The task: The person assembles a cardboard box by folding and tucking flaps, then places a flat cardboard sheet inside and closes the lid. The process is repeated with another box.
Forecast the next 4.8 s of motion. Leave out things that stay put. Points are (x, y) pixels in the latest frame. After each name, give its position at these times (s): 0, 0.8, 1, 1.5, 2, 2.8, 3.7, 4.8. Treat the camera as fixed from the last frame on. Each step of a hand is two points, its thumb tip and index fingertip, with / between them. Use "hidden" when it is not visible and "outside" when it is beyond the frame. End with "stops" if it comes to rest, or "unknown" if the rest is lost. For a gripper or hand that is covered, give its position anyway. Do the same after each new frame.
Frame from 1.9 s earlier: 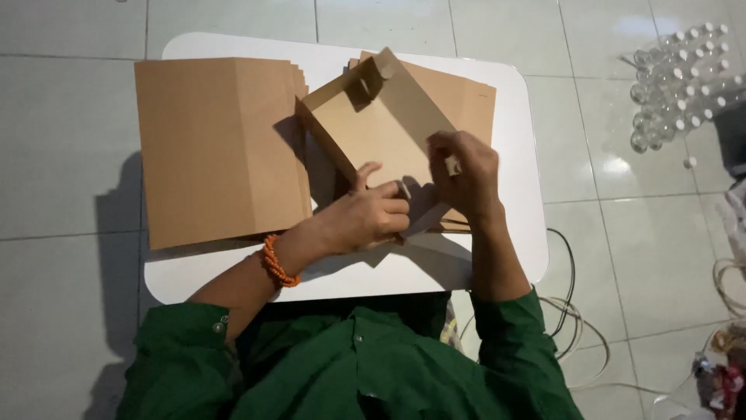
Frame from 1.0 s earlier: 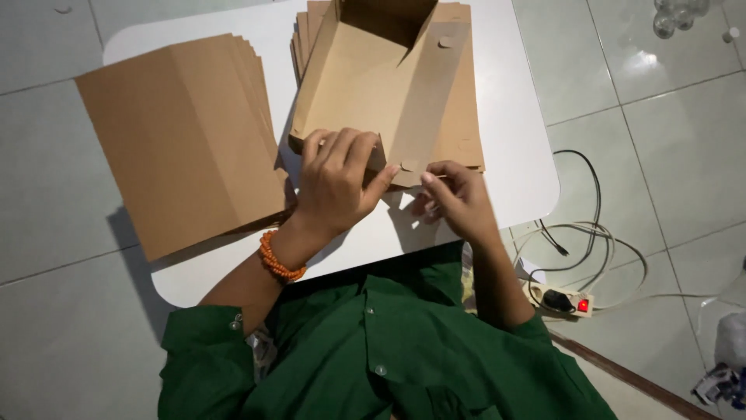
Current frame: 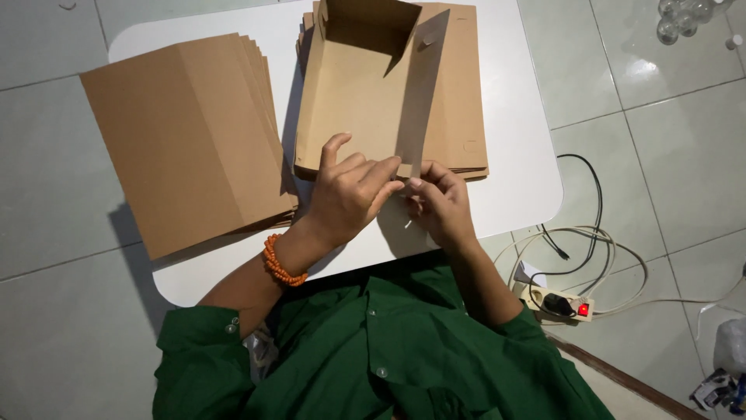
open brown cardboard box: (366, 91) (368, 84) (369, 83) (368, 90) (368, 90) (371, 89) (390, 97) (379, 107)
left hand: (399, 182)/(397, 162) (401, 182)/(395, 160) (402, 184)/(400, 163) (400, 186)/(404, 164) (402, 186)/(404, 166) (409, 186)/(398, 171) (383, 176)/(377, 178) (402, 181)/(420, 155)
right hand: (411, 180)/(405, 176) (416, 177)/(406, 174) (413, 181)/(404, 179) (412, 181)/(408, 184) (408, 180)/(405, 182) (407, 179)/(396, 179) (403, 185)/(403, 172) (486, 151)/(486, 137)

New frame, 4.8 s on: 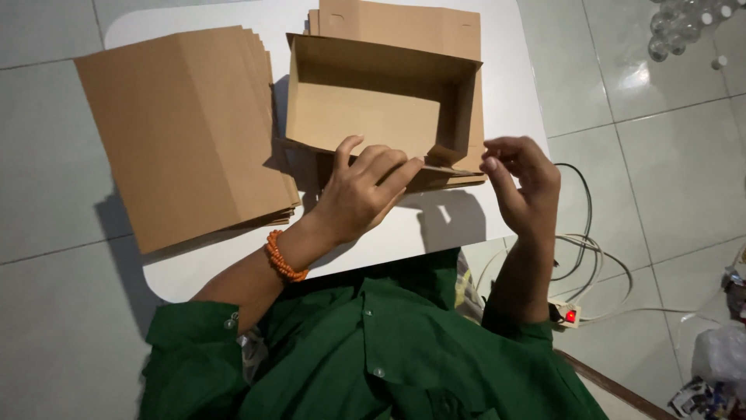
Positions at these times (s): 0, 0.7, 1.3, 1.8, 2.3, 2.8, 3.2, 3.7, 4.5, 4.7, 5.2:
left hand: (402, 183)/(422, 159) (402, 196)/(400, 204) (413, 191)/(395, 203) (411, 195)/(398, 208) (414, 191)/(409, 200) (413, 188)/(408, 198) (414, 199)/(410, 205) (413, 193)/(412, 202) (411, 192)/(403, 199) (412, 194)/(403, 199) (412, 194)/(399, 206)
right hand: (488, 157)/(488, 143) (431, 200)/(434, 190) (423, 198)/(423, 186) (429, 199)/(421, 190) (426, 200)/(420, 190) (429, 204)/(419, 191) (429, 206)/(420, 196) (425, 208)/(413, 199) (417, 198)/(413, 194) stops

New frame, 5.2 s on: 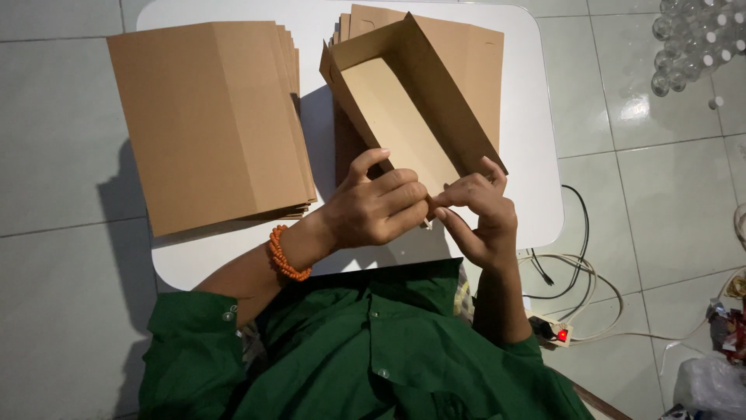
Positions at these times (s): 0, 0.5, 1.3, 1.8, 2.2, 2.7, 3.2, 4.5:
open brown cardboard box: (411, 117) (409, 117) (405, 118) (404, 120) (404, 117) (396, 126) (395, 123) (434, 122)
left hand: (433, 199)/(419, 210) (429, 193)/(413, 211) (426, 190)/(403, 209) (423, 192)/(407, 205) (425, 195)/(415, 198) (416, 197)/(419, 194) (415, 204)/(412, 199) (374, 167)/(371, 133)
right hand: (435, 206)/(430, 202) (428, 209)/(423, 207) (424, 214)/(421, 211) (423, 213)/(420, 214) (424, 212)/(421, 212) (414, 204)/(420, 207) (470, 155)/(483, 121) (486, 77)/(476, 56)

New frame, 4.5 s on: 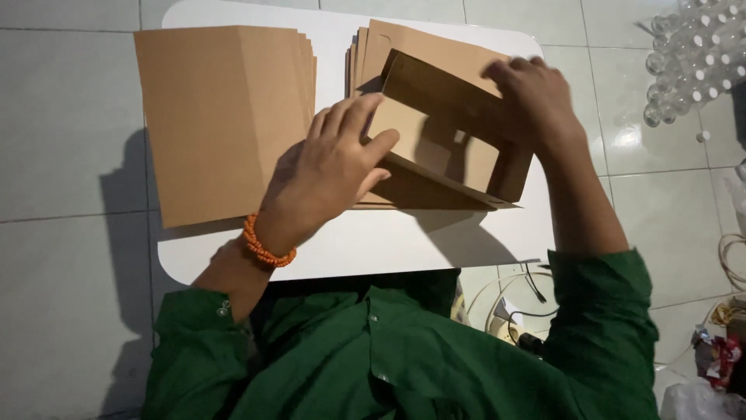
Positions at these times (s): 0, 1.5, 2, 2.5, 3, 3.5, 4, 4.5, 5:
open brown cardboard box: (443, 134) (451, 170) (553, 180) (540, 182) (554, 170) stops
flat creased brown cardboard sheet: (220, 125) (220, 125) (220, 125) (220, 125) (220, 125) (216, 106) (213, 88) (398, 36) (362, 78)
left hand: (385, 173)/(386, 139) (372, 167)/(386, 149) (393, 169)/(415, 118) (392, 175)/(413, 126) (253, 83)/(227, 35) (158, 76)/(121, 49) (168, 83)/(126, 50) (356, 24)/outside (319, 47)/(316, 60)
right hand: (495, 96)/(487, 75) (510, 182)/(505, 168) (609, 241)/(598, 208) (582, 217)/(595, 203) (654, 234)/(697, 210) (318, 85)/(318, 69) (293, 90)/(298, 50) (421, 44)/(453, 25) (401, 53)/(419, 60)

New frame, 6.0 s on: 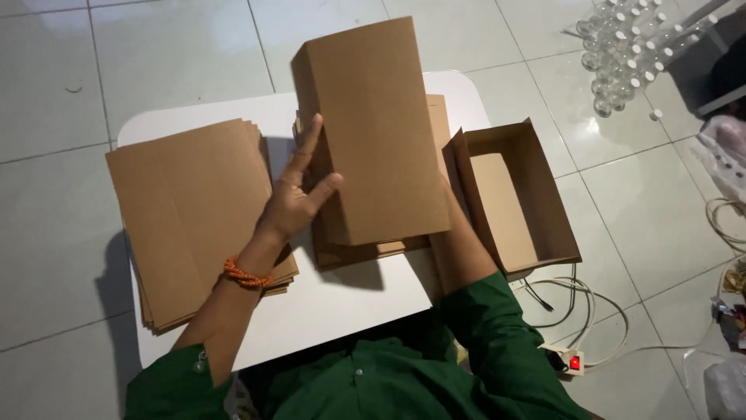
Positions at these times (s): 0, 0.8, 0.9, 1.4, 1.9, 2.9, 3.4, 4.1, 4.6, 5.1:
flat creased brown cardboard sheet: (373, 134) (355, 153) (355, 153) (362, 134) (369, 123) (363, 195) (366, 190) (365, 193) (365, 191) (366, 181)
left hand: (340, 175)/(321, 119) (317, 158)/(302, 143) (317, 157)/(302, 147) (336, 172)/(324, 159) (336, 182)/(315, 154) (384, 237)/(343, 178) (397, 221)/(345, 156) (387, 232)/(355, 170) (380, 276)/(364, 234) (391, 265)/(368, 221)
right hand: (424, 109)/(395, 105) (383, 130)/(388, 137) (381, 129)/(386, 137) (390, 115)/(400, 108) (397, 111)/(407, 101) (375, 174)/(400, 163) (381, 172)/(397, 159) (384, 167)/(391, 153) (384, 168)/(405, 160) (397, 136)/(401, 146)

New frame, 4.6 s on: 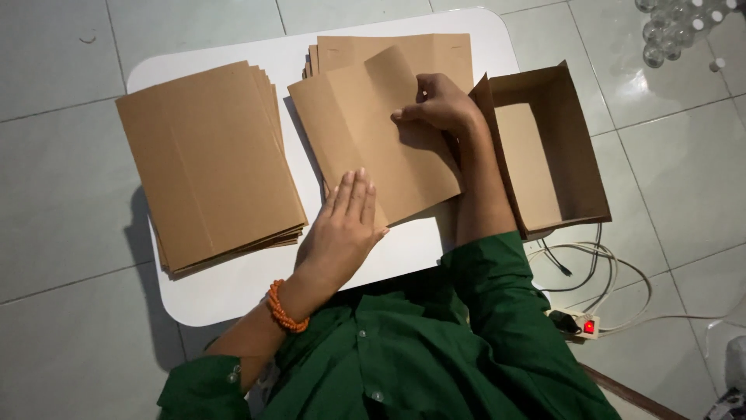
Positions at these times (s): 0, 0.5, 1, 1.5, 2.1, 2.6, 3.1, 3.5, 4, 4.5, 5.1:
flat creased brown cardboard sheet: (375, 140) (375, 129) (363, 107) (365, 97) (377, 107) (362, 94) (370, 97) (384, 75) (396, 55) (373, 112) (374, 133)
left hand: (389, 229)/(373, 184) (398, 215)/(376, 170) (356, 130)/(298, 88) (336, 122)/(311, 66) (339, 119)/(334, 128) (297, 103)/(354, 82) (336, 104)/(307, 80) (336, 117)/(335, 122) (351, 130)/(316, 98) (348, 114)/(330, 113) (333, 109)/(319, 111)
right hand: (395, 115)/(418, 106) (411, 79)/(414, 91) (409, 55)/(398, 59) (413, 66)/(401, 46) (403, 65)/(415, 42) (414, 40)/(395, 23) (418, 61)/(420, 70) (430, 48)/(427, 35) (448, 38)/(442, 31) (414, 78)/(415, 69) (399, 107)/(391, 79)

